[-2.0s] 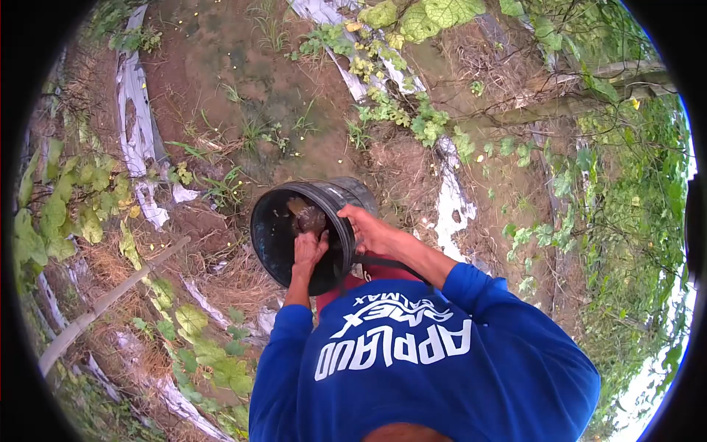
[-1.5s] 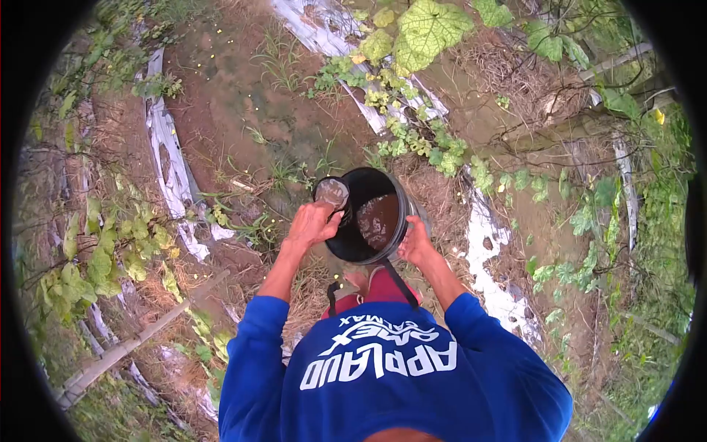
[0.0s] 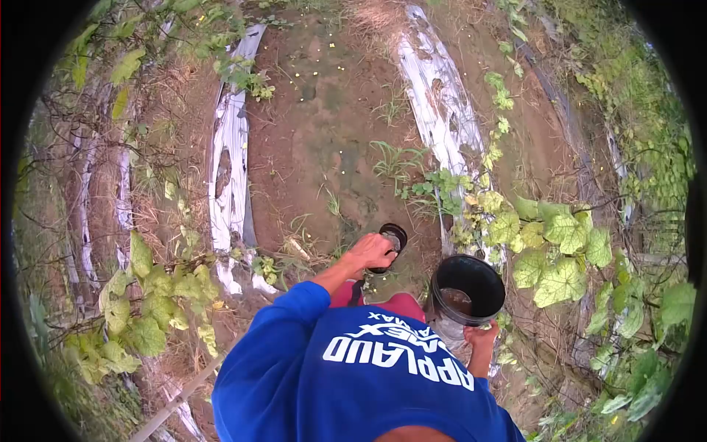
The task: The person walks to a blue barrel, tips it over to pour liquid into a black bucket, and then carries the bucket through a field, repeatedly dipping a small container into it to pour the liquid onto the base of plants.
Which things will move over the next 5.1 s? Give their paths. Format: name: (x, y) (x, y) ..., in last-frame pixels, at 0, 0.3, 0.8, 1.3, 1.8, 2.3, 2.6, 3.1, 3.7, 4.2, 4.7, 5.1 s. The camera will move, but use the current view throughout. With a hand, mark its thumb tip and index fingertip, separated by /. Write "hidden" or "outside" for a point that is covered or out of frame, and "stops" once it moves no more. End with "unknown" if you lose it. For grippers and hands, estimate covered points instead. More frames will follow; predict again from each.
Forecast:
black plastic bucket: (464, 298) (449, 228) (383, 102) (354, 47) (361, 23) (354, 5) outside outside outside outside outside outside
small black cup: (388, 244) (318, 189) (248, 98) (228, 74) (236, 63) (253, 15) outside outside outside outside outside outside
left hand: (394, 254)/(384, 250) (326, 195)/(319, 196) (252, 89)/(246, 96) (229, 60)/(222, 71) (235, 58)/(232, 68) (251, 12)/(248, 17) outside outside outside outside outside outside
right hand: (492, 317)/(475, 318) (483, 244)/(465, 247) (416, 101)/(402, 119) (386, 36)/(378, 47) (386, 14)/(379, 24) outside/(363, 10) outside outside outside outside outside outside

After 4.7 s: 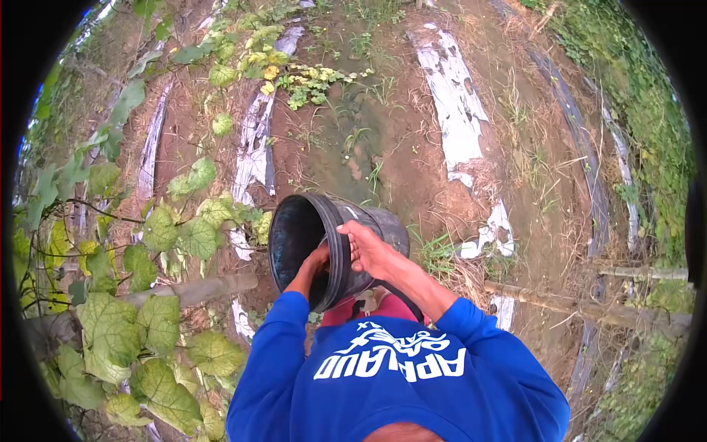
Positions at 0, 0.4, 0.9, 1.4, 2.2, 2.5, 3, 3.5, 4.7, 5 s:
black plastic bucket: (331, 250) (317, 152) (318, 86) (338, 42) (356, 25) (365, 15) (380, 5) outside outside outside
small black cup: (332, 249) (341, 192) (361, 144) (349, 86) (292, 51) (294, 59) (300, 24) outside outside outside
left hand: (346, 241)/(353, 242) (351, 179)/(352, 182) (356, 129)/(353, 137) (352, 85)/(348, 86) (292, 43)/(289, 50) (291, 52)/(287, 60) (299, 21)/(296, 26) outside outside outside
right hand: (344, 227)/(342, 247) (343, 125)/(340, 143) (351, 64)/(350, 76) (358, 30)/(356, 38) (381, 12)/(378, 18) (389, 3)/(386, 10) outside/(395, 4) outside outside outside

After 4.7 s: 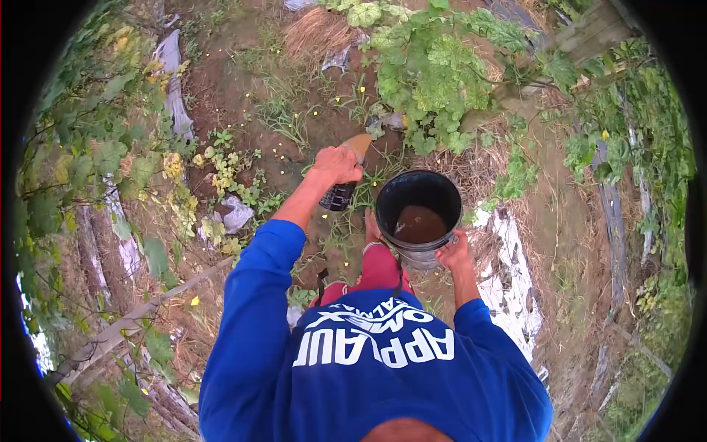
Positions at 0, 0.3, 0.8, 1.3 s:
black plastic bucket: (419, 217) (410, 200) (402, 186) (353, 142)
small black cup: (339, 188) (351, 139) (263, 172) (212, 241)
left hand: (355, 169)/(346, 166) (369, 120)/(356, 118) (269, 175)/(263, 183) (206, 225)/(208, 233)
right hand: (457, 228)/(440, 236) (445, 211)/(430, 220) (435, 186)/(425, 197) (382, 121)/(379, 140)

